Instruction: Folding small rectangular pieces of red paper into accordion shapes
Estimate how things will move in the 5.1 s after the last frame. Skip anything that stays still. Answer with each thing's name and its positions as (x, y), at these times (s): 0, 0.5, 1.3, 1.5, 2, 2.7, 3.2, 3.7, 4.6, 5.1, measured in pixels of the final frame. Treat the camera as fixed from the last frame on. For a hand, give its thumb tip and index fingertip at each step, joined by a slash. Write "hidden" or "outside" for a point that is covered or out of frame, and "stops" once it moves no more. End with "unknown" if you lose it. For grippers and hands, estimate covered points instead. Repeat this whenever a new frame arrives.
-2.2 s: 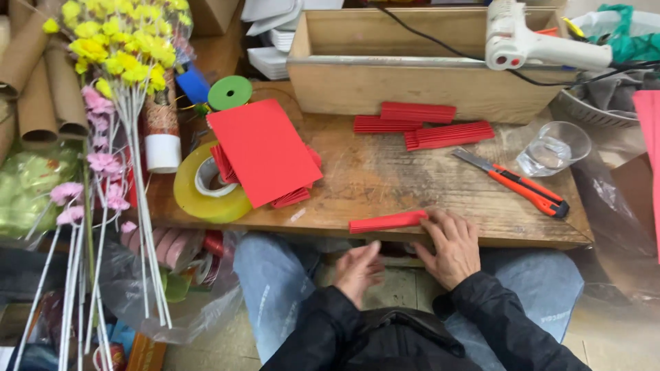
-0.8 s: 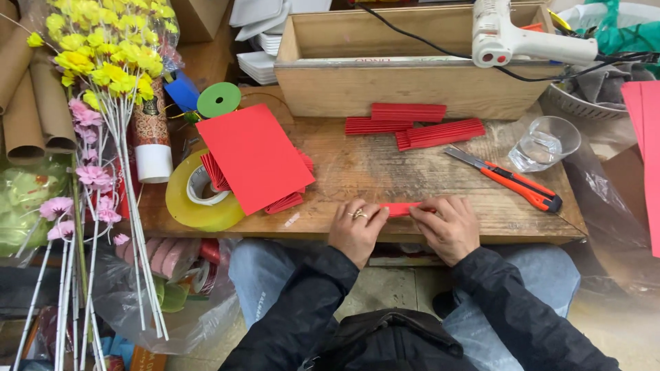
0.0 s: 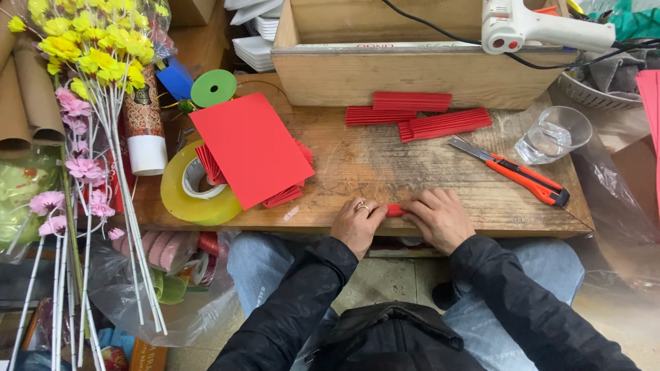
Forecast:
red accordion-folded paper strip: (392, 209) (391, 208) (390, 208) (389, 207) (391, 208) (390, 207) (387, 230) (390, 119) stops
red rectangular paper sheet: (251, 149) (251, 149) (251, 149) (251, 149) (251, 149) (251, 149) (251, 149) (247, 156) (392, 201) (391, 173)
left hand: (384, 212)/(385, 209) (381, 212)/(383, 210) (379, 208)/(378, 206) (378, 207)/(380, 207) (378, 208)/(380, 206) (377, 233)/(362, 199) (358, 225)/(336, 196) (254, 190)/(257, 192) (366, 233)/(364, 232) (386, 219)/(385, 216)
right hand: (403, 215)/(405, 208) (401, 216)/(405, 209) (402, 207)/(405, 201) (397, 213)/(396, 207) (422, 217)/(419, 200) (425, 217)/(423, 200) (421, 234)/(411, 217) (419, 159)/(422, 136) (415, 252)/(410, 235) (408, 220)/(407, 215)

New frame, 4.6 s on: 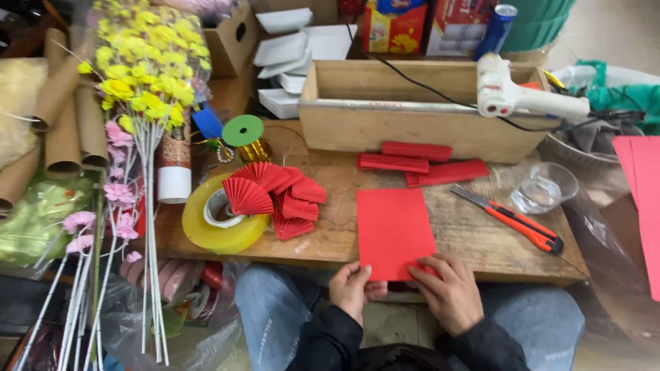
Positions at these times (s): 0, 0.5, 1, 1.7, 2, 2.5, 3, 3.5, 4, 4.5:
red rectangular paper sheet: (396, 233) (395, 207) stops
left hand: (370, 266)/(368, 265) (389, 252)/(388, 250) (389, 244)/(385, 245) (420, 291)/(404, 247) (411, 296)/(404, 248) (409, 297)/(405, 248) (412, 297)/(405, 248) (408, 305)/(403, 249) (370, 293)/(361, 239) (376, 291)/(357, 268)
right hand: (416, 285)/(412, 267) (409, 254)/(408, 250) (409, 248)/(410, 243) (417, 256)/(411, 240) (407, 275)/(410, 247) (406, 279)/(408, 248) (427, 280)/(433, 252) (408, 283)/(415, 251) (420, 284)/(425, 250) (418, 279)/(428, 241)

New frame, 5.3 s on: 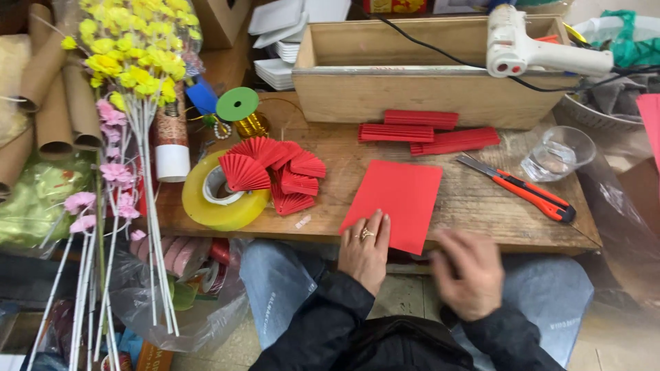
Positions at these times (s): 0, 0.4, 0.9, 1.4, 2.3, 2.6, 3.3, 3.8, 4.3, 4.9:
red rectangular paper sheet: (394, 204) (401, 191) (402, 190) (396, 187) (395, 185) (394, 187) (393, 188) (396, 189) (398, 188) (401, 187)
left hand: (378, 237)/(385, 217) (384, 236)/(381, 220) (382, 232)/(381, 226) (377, 220)/(378, 217) (405, 243)/(391, 216) (419, 261)/(401, 218) (413, 267)/(402, 222) (412, 267)/(401, 221) (416, 287)/(421, 224) (369, 262)/(355, 221)
right hand: (432, 251)/(435, 233) (429, 235)/(425, 226) (428, 243)/(431, 218) (426, 222)/(427, 216) (423, 219)/(425, 214) (423, 220)/(426, 214) (419, 252)/(407, 221) (451, 259)/(441, 215) (437, 264)/(426, 222) (442, 263)/(427, 220)

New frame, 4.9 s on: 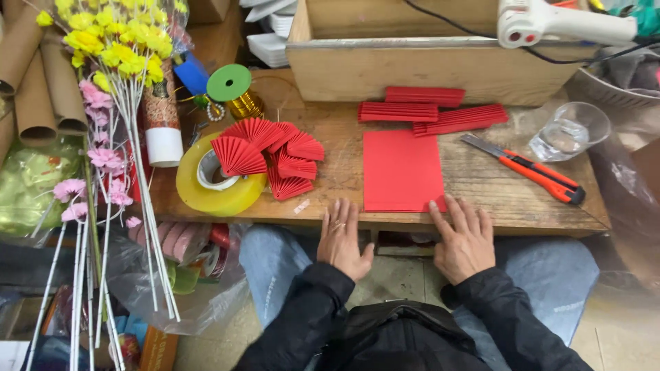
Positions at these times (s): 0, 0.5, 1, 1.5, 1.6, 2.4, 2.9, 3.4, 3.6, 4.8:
red rectangular paper sheet: (403, 170) (387, 188) (398, 151) (401, 178) (399, 176) (399, 172) (399, 172) (398, 174) (398, 175) (384, 192)
left hand: (370, 247)/(355, 206) (386, 219)/(386, 230) (373, 209)/(376, 195) (389, 216)/(389, 213) (388, 215)/(389, 211) (385, 211)/(385, 206) (387, 212)/(386, 211) (387, 213)/(383, 213) (422, 236)/(415, 208) (382, 221)/(379, 228)
right hand: (445, 247)/(430, 204) (436, 258)/(424, 226) (450, 221)/(448, 200) (428, 217)/(423, 211) (426, 215)/(423, 208) (426, 204)/(428, 196) (400, 224)/(397, 207) (435, 225)/(433, 205) (436, 224)/(435, 207) (433, 239)/(429, 220)

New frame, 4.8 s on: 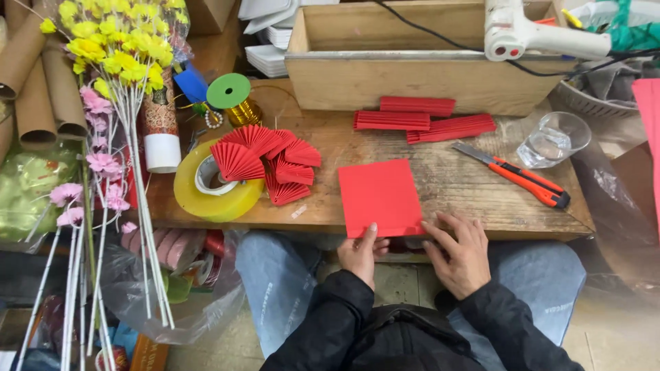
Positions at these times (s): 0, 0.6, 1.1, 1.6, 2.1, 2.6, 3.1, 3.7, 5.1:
red rectangular paper sheet: (379, 198) (399, 185) (395, 185) (394, 180) (396, 180) (397, 178) (394, 180) (399, 179) (400, 166)
left hand: (377, 226)/(375, 233) (392, 219)/(401, 203) (379, 221)/(385, 215) (375, 213)/(378, 209) (376, 216)/(377, 212) (376, 215)/(377, 213) (377, 217)/(376, 215) (429, 255)/(414, 214) (372, 211)/(372, 205)
right hand: (427, 243)/(423, 224) (427, 224)/(421, 218) (425, 221)/(420, 217) (418, 208)/(417, 202) (421, 211)/(422, 205) (388, 226)/(386, 208) (429, 229)/(427, 214) (431, 231)/(429, 214) (457, 222)/(460, 202)

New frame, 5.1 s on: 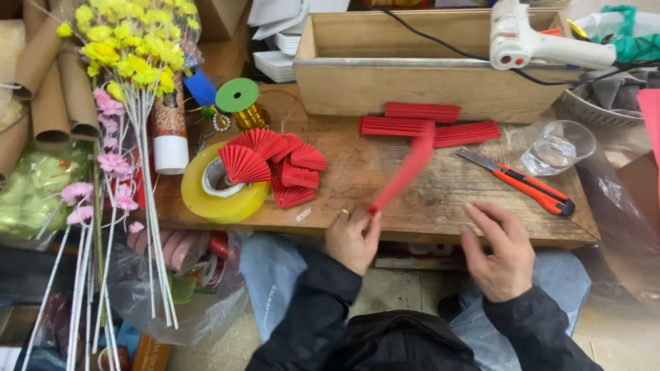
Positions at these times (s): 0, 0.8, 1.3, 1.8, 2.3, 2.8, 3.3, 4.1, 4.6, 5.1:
red rectangular paper sheet: (404, 171) (388, 187) (393, 187) (393, 186) (391, 187) (393, 188) (393, 188) (385, 196) (376, 174) (412, 191)
left hand: (376, 214)/(375, 209) (379, 221)/(378, 221) (375, 213)/(374, 215) (374, 215)/(374, 208) (375, 218)/(373, 212) (378, 219)/(374, 217) (411, 243)/(408, 216) (368, 254)/(356, 247) (374, 209)/(367, 196) (395, 219)/(402, 207)
right hand: (460, 227)/(464, 207) (415, 223)/(415, 217) (421, 216)/(421, 212) (419, 210)/(420, 205) (419, 213)/(420, 207) (389, 229)/(390, 213) (429, 230)/(428, 216) (426, 235)/(423, 220) (441, 231)/(439, 214) (434, 222)/(426, 215)

